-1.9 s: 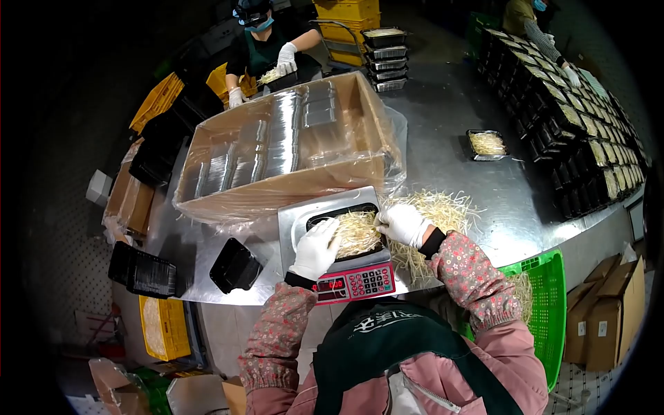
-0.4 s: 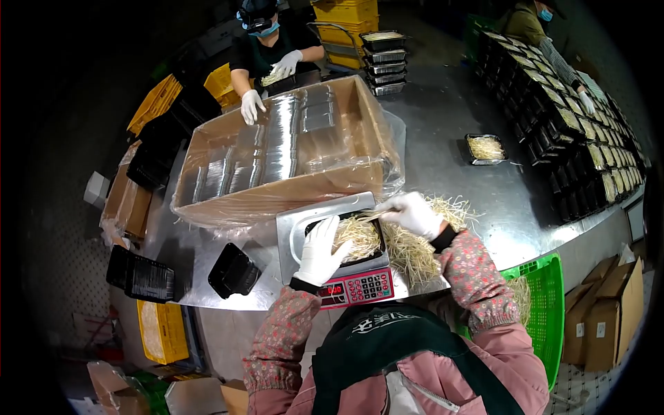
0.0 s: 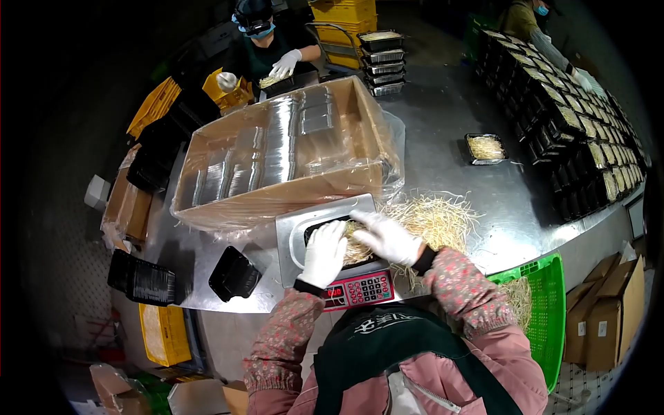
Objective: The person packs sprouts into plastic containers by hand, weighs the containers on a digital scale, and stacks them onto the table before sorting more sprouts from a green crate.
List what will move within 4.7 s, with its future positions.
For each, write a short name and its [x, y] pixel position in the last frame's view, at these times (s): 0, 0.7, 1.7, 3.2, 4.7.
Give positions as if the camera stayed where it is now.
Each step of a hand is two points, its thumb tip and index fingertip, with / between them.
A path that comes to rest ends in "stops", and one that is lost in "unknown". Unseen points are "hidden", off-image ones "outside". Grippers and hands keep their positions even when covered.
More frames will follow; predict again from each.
black plastic tray filled with sprouts: [343, 244] [307, 255] [314, 240] [329, 240] [438, 207]
clear plastic lid: hidden hidden [302, 155] [328, 238] [439, 205]
left hand: [344, 245]/[343, 226] [315, 259]/[306, 238] [236, 226]/[256, 211] [291, 242]/[290, 240] [309, 236]/[293, 222]
right hand: [357, 237]/[355, 213] [348, 230]/[342, 205] [317, 137]/[311, 134] [351, 216]/[362, 218] [459, 199]/[458, 196]

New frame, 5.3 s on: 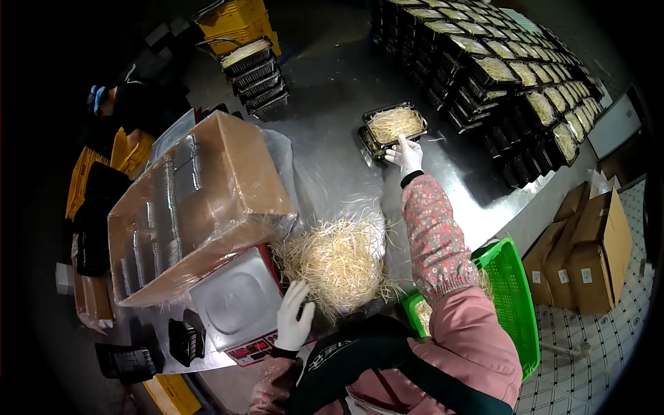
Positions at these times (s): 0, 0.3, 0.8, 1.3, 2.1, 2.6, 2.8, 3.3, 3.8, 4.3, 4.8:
empty black plastic tray: [187, 341] [187, 341] [187, 341] [187, 341] [187, 340] [208, 302] [236, 287] [247, 290] stops
large mass of pale sprouts: [455, 325] [455, 325] [455, 325] [455, 325] [455, 325] [455, 325] [455, 325] [455, 325] [465, 327] [451, 313] [446, 311]
left hand: [311, 305]/[306, 288] [251, 326]/[253, 318] [242, 325]/[246, 318] [214, 353]/[198, 345] [188, 348]/[186, 346] [213, 330]/[213, 323] [242, 319]/[237, 303] [398, 351]/[410, 324] [451, 310]/[422, 306] [434, 294]/[419, 297] [432, 296]/[418, 298]
right hand: [399, 134]/[399, 140] [439, 147]/[450, 140] [371, 205]/[372, 184] [292, 283]/[281, 240] [313, 252]/[301, 240] [397, 282]/[401, 285] [472, 321]/[466, 318] [499, 368]/[509, 366] [497, 316]/[503, 313] [485, 305]/[488, 306] [476, 305]/[479, 303]

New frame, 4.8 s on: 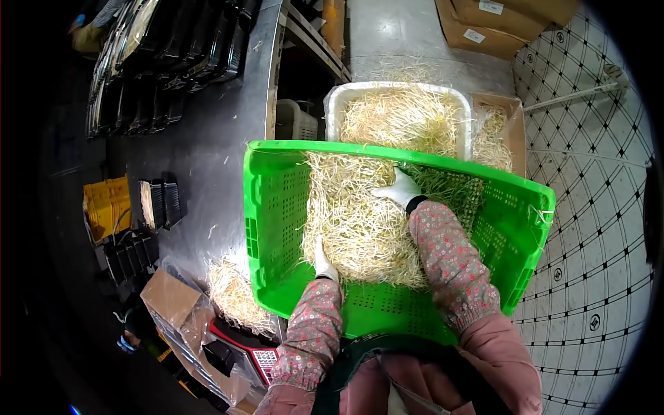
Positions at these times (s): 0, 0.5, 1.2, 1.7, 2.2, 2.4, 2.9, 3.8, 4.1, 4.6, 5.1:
large mass of pale sprouts: [363, 220] [370, 221] [371, 227] [405, 240] [394, 234] [385, 238] [374, 247] [345, 319] [362, 323] [396, 240] [392, 242]
left hand: [319, 236]/[328, 236] [326, 228]/[320, 242] [318, 227]/[337, 223] [346, 220]/[379, 220] [317, 211]/[340, 212] [308, 215]/[327, 216] [300, 236]/[309, 229] [272, 259]/[288, 244] [286, 255]/[291, 236] [366, 281]/[372, 258] [369, 225]/[357, 190]
right hand: [374, 192]/[394, 170] [398, 189]/[431, 166] [395, 210]/[404, 198] [431, 263]/[443, 227] [337, 315]/[351, 277] [344, 315]/[355, 283] [369, 239]/[416, 209] [427, 267]/[449, 204] [426, 298]/[412, 247] [406, 283]/[405, 258] [406, 225]/[420, 188]

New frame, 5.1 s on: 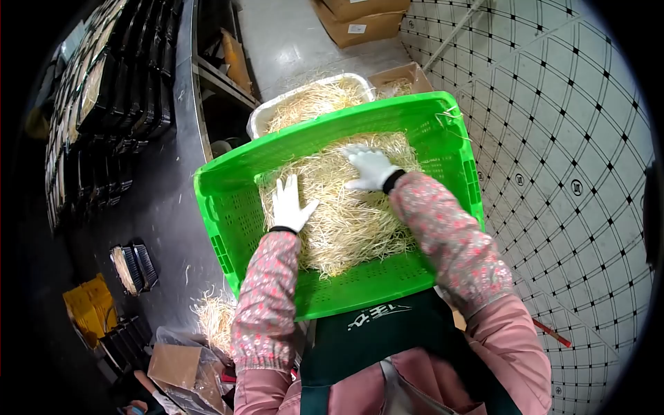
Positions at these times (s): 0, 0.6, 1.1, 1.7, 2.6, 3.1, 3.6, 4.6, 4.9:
large mass of pale sprouts: [340, 202] [342, 198] [340, 204] [347, 200] [341, 198] [341, 201] [340, 205] [337, 220] [337, 220]
handful of yellowish sprouts: hidden hidden hidden hidden hidden hidden [355, 174] [364, 161] [361, 97]
left hand: [318, 204]/[295, 180] [341, 242]/[326, 220] [304, 269]/[303, 253] [317, 241]/[293, 198] [327, 237]/[316, 223] [331, 265]/[328, 223] [300, 290]/[286, 272] [288, 292]/[278, 284] [286, 292]/[277, 284]
right hand: [347, 187]/[344, 152] [372, 224]/[357, 199] [365, 170]/[354, 155] [392, 171]/[392, 126] [367, 191]/[360, 187] [368, 205]/[360, 154] [362, 188]/[363, 166] [405, 144]/[339, 135] [364, 94]/[337, 87]

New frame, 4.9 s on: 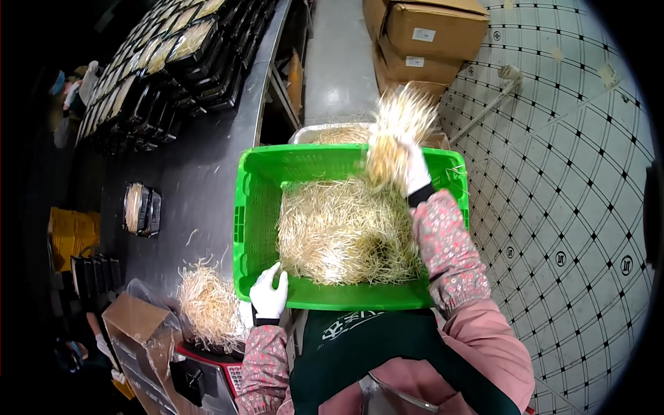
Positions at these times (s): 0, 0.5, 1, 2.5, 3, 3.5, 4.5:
left hand: [284, 274]/[278, 265] [283, 273]/[278, 265] [282, 273]/[277, 266] [283, 272]/[280, 266] [293, 255]/[289, 241] [345, 238]/[347, 217] [341, 233]/[334, 214]
right hand: [399, 132]/[382, 123] [350, 135]/[365, 101] [333, 267]/[323, 227] [373, 207]/[400, 186] [379, 218]/[381, 173] [372, 236]/[368, 214] [373, 230]/[370, 207]

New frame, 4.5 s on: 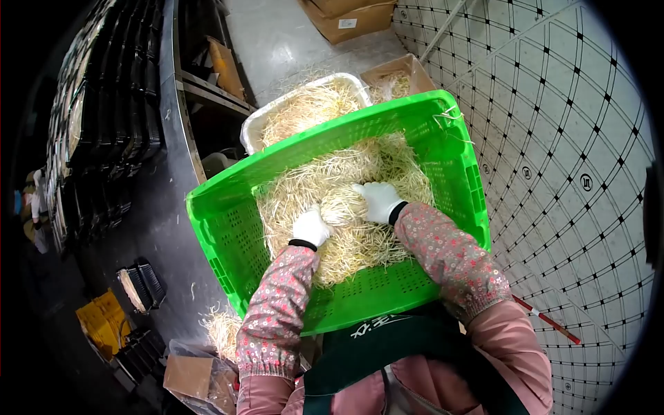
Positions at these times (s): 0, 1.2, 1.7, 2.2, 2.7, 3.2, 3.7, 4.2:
left hand: [332, 229]/[317, 208] [326, 222]/[312, 195] [313, 239]/[305, 220] [321, 236]/[318, 207] [280, 289]/[263, 268] [274, 314]/[268, 303] [272, 315]/[269, 307] [255, 349]/[250, 341]
right hand: [367, 211]/[354, 184] [361, 206]/[345, 174] [357, 88]/[360, 51] [314, 219]/[300, 186] [338, 260]/[320, 212] [326, 278]/[310, 232] [319, 225]/[310, 203] [305, 225]/[312, 192]

